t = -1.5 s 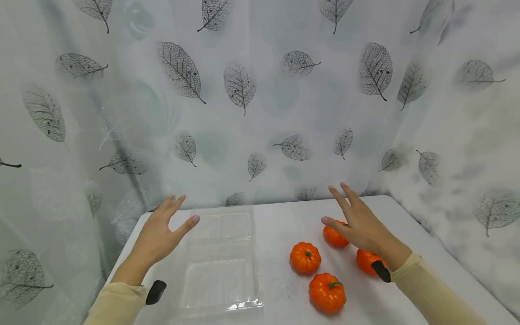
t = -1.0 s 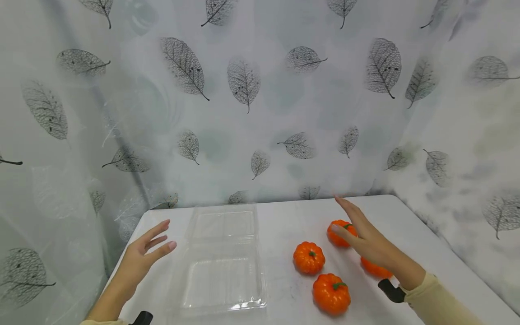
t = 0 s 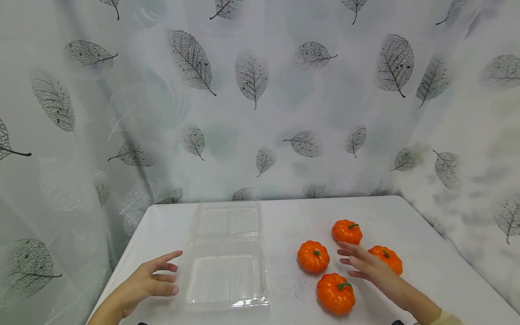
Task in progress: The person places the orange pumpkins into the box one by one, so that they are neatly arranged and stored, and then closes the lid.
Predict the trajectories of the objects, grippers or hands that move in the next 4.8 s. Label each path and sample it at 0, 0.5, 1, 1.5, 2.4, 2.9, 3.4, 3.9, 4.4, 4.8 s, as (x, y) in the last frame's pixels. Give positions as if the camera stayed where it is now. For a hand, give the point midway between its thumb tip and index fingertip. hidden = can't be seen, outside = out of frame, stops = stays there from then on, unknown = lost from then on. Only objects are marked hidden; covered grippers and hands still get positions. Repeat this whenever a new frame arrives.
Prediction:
small orange pumpkin: (336, 294) (336, 294) (336, 294) (333, 295) (301, 293) (265, 282) (231, 259) (219, 249) (214, 256) (216, 264)
right hand: (347, 249) (343, 275) (339, 289) (337, 294) (306, 288) (270, 278) (239, 256) (228, 249) (222, 255) (221, 265)

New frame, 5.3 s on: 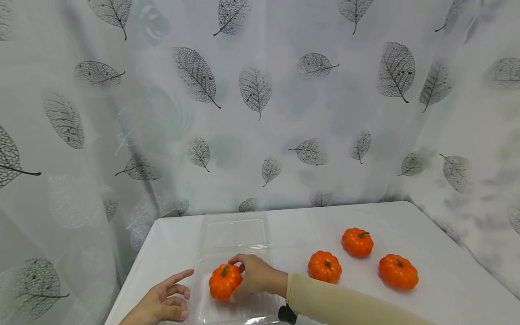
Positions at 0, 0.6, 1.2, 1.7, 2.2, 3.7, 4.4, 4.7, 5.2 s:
right hand: (231, 282) (234, 284) (236, 294) (232, 288) (238, 285) (305, 231) (330, 243) (330, 250) (329, 261)

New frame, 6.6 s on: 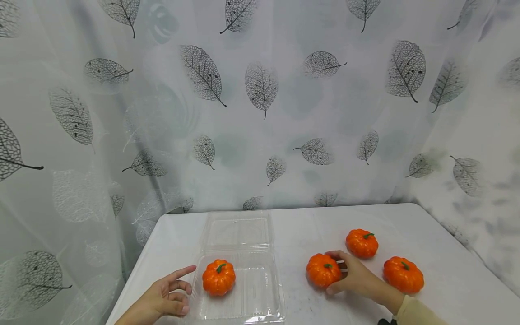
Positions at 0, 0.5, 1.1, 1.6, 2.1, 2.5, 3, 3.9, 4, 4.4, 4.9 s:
small orange pumpkin: (323, 271) (313, 272) (295, 273) (282, 269) (275, 258) (268, 255) (261, 260) (258, 271) (257, 272) stops
right hand: (328, 270) (319, 272) (303, 271) (290, 268) (286, 258) (278, 256) (272, 259) (267, 271) (266, 272) stops

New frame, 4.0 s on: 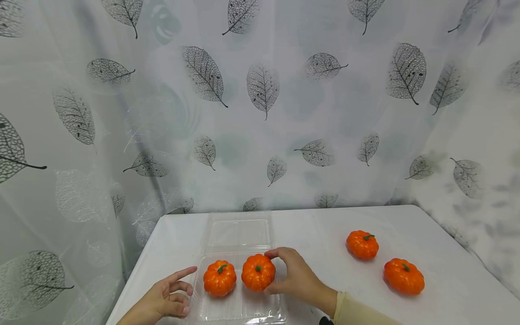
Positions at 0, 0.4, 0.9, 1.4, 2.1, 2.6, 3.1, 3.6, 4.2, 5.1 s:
right hand: (267, 273) (264, 276) (265, 275) (265, 276) (266, 272) (264, 271) (279, 266) (309, 264) (368, 241) (404, 262)

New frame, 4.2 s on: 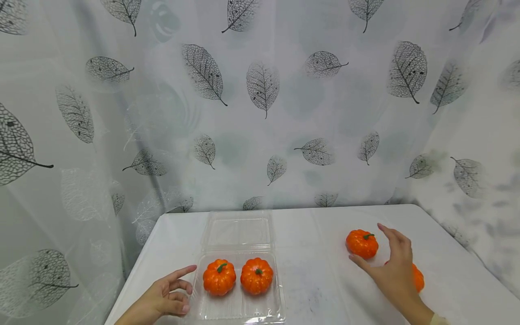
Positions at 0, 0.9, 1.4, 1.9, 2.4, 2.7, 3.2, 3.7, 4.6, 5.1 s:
small orange pumpkin: (416, 277) (416, 277) (416, 277) (400, 273) (379, 271) (364, 269) (333, 273) (293, 278) (231, 289) (224, 286)
right hand: (368, 240) (403, 261) (406, 270) (402, 274) (381, 268) (365, 266) (338, 272) (301, 275) (245, 283) (239, 283)

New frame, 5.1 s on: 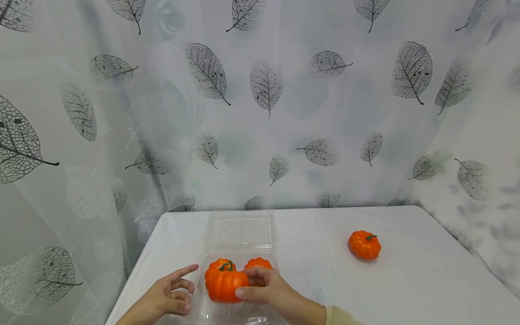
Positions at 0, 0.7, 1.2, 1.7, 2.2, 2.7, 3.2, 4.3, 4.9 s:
small orange pumpkin: (227, 285) (223, 301) stops
right hand: (241, 282) (232, 297) (230, 302) (232, 300) (230, 307) (229, 301) (236, 293) (314, 238) (362, 225)

